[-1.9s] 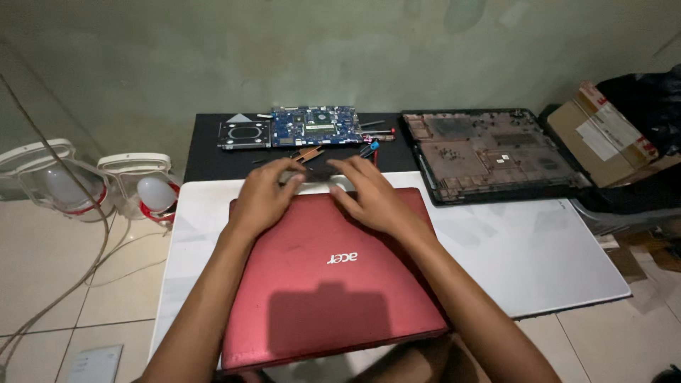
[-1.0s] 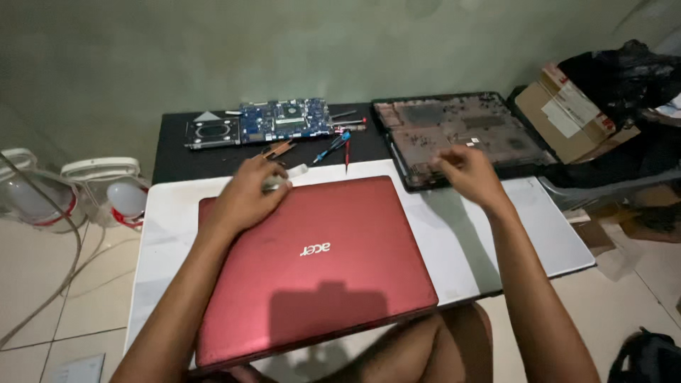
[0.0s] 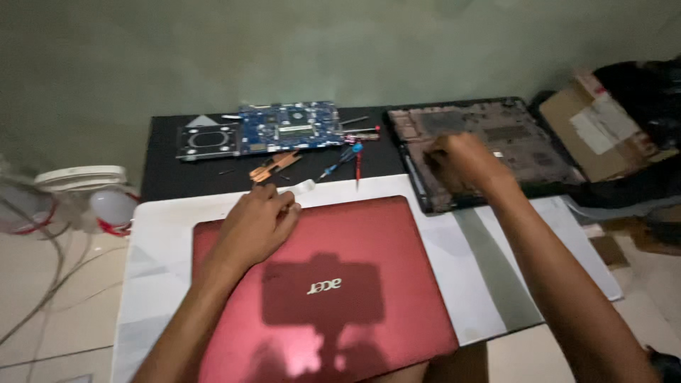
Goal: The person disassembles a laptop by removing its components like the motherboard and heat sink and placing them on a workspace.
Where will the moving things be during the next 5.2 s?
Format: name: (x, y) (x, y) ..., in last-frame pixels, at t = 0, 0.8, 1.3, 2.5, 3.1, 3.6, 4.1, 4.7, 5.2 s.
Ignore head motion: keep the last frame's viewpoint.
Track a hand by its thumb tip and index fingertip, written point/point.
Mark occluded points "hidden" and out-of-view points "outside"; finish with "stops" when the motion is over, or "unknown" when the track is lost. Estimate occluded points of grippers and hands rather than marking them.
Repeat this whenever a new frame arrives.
flat silver pry tool: (295, 190) (276, 195) stops
left hand: (295, 209)/(291, 212) (393, 191)/(381, 193) (367, 162)/(366, 155) (337, 146)/(343, 147) (341, 146)/(347, 147) (337, 144)/(347, 147) (390, 179)/(384, 177) (418, 148)/(418, 144) (411, 144)/(413, 140)
right hand: (435, 159)/(433, 152) (428, 159)/(429, 155) (432, 164)/(431, 155) (374, 160)/(368, 157) (375, 160)/(368, 155) (373, 162)/(366, 157) (443, 155)/(441, 147) (437, 158)/(430, 155) (441, 153)/(438, 148)

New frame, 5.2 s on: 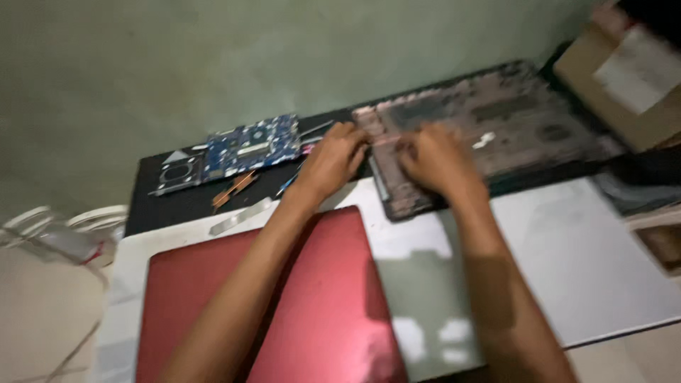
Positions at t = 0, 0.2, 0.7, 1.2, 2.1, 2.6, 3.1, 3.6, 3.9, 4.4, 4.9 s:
left hand: (365, 150)/(369, 145) (339, 164)/(342, 159) (340, 165)/(341, 160) (348, 168)/(345, 160) (330, 171)/(329, 167) (392, 172)/(389, 153) (394, 178)/(395, 164) (318, 125)/(323, 119) (326, 153)/(329, 152) (342, 164)/(344, 163) (385, 179)/(378, 153)
right hand: (402, 155)/(402, 149) (396, 149)/(398, 146) (379, 150)/(389, 151) (352, 160)/(355, 161) (398, 148)/(413, 140) (409, 172)/(412, 162) (410, 167)/(410, 163) (369, 161)/(374, 157) (354, 182)/(351, 173) (370, 162)/(375, 156) (403, 173)/(416, 171)

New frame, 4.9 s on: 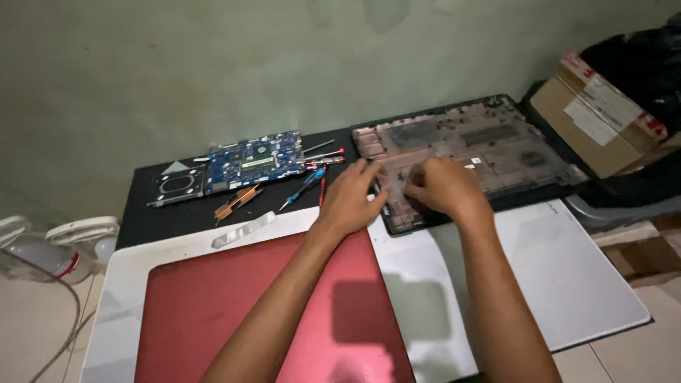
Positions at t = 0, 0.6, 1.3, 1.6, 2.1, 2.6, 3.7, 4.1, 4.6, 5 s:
left hand: (389, 194)/(382, 170) (386, 196)/(382, 187) (328, 150)/(342, 160) (345, 158)/(352, 164) (353, 166)/(357, 166) (352, 164)/(356, 165) (358, 167)/(363, 168) stops
right hand: (404, 189)/(414, 188) (402, 183)/(406, 180) (390, 157)/(392, 159) (417, 164)/(422, 165) (415, 170)/(419, 167) (351, 186)/(355, 178) (401, 174)/(398, 172) (395, 173)/(395, 168) (402, 171)/(397, 166) (402, 167)/(395, 163)

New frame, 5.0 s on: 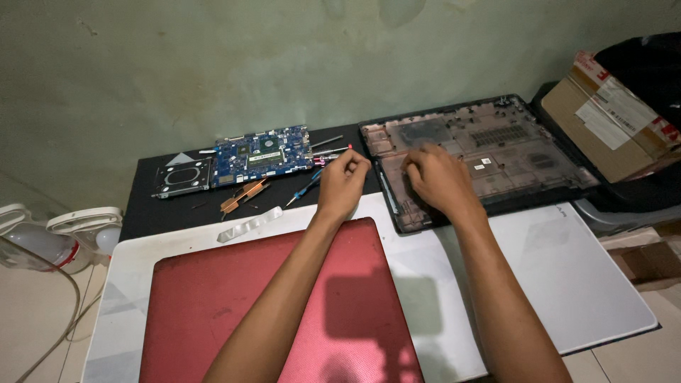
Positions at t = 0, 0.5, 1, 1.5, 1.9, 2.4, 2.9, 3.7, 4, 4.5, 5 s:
left hand: (365, 166)/(370, 168) (372, 172)/(377, 173) (380, 203)/(372, 201) (375, 199)/(368, 200) (353, 182)/(354, 187) stops
right hand: (410, 165)/(403, 161) (406, 177)/(406, 168) (412, 180)/(416, 175) (396, 176)/(406, 171) (358, 186)/(355, 177) (408, 157)/(412, 157) (413, 171)/(422, 168) (407, 193)/(405, 190) (408, 193)/(404, 189) (368, 184)/(366, 179) (405, 177)/(406, 170)

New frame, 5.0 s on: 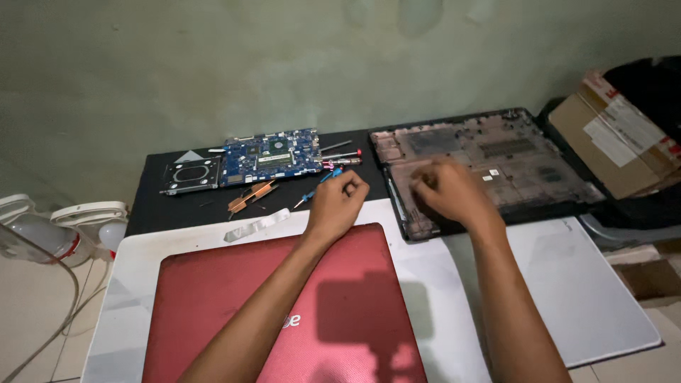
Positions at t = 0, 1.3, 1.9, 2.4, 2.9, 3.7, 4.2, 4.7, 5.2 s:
left hand: (363, 189)/(365, 193) (358, 185)/(362, 190) (360, 189)/(363, 192) (360, 195)/(360, 191) (375, 205)/(380, 200) (379, 209)/(376, 204) (371, 206)/(376, 199) (383, 208)/(384, 187) (382, 209)/(383, 194)
right hand: (415, 184)/(415, 176) (434, 166)/(430, 159) (416, 194)/(414, 186) (383, 191)/(378, 186) (406, 175)/(401, 171) (413, 189)/(421, 189) (419, 171)/(414, 162) (453, 160)/(453, 153) (446, 161)/(442, 156)

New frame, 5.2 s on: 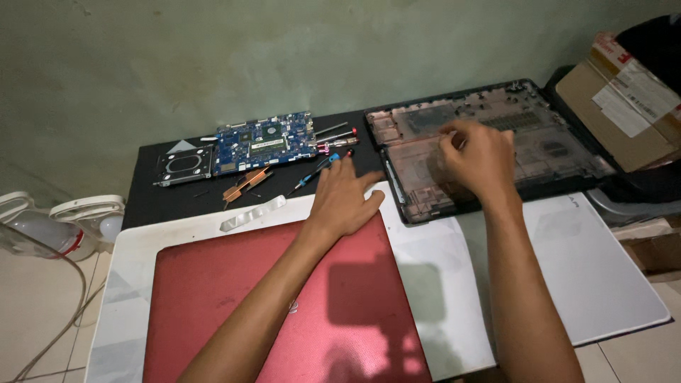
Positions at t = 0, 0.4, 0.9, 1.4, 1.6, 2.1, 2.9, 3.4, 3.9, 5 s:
laptop bottom case: (485, 149) (485, 149) (480, 150) (478, 147) (465, 164) (432, 227) (300, 290) (470, 318) (550, 308) (558, 332)
left hand: (379, 192)/(380, 177) (371, 190)/(361, 174) (370, 189)/(361, 190) (369, 184)/(363, 183) (347, 137)/(357, 145) (383, 199)/(382, 212) (237, 296)/(245, 284) (299, 253)/(300, 257) (270, 247)/(258, 231) (275, 244)/(254, 246)
right hand: (444, 140)/(440, 135) (384, 164)/(407, 156) (389, 175)/(390, 163) (410, 170)/(414, 176) (408, 212)/(406, 208) (413, 345)/(404, 344) (403, 353)/(413, 298) (544, 382)/(548, 353) (587, 355)/(596, 329) (373, 326)/(404, 311)

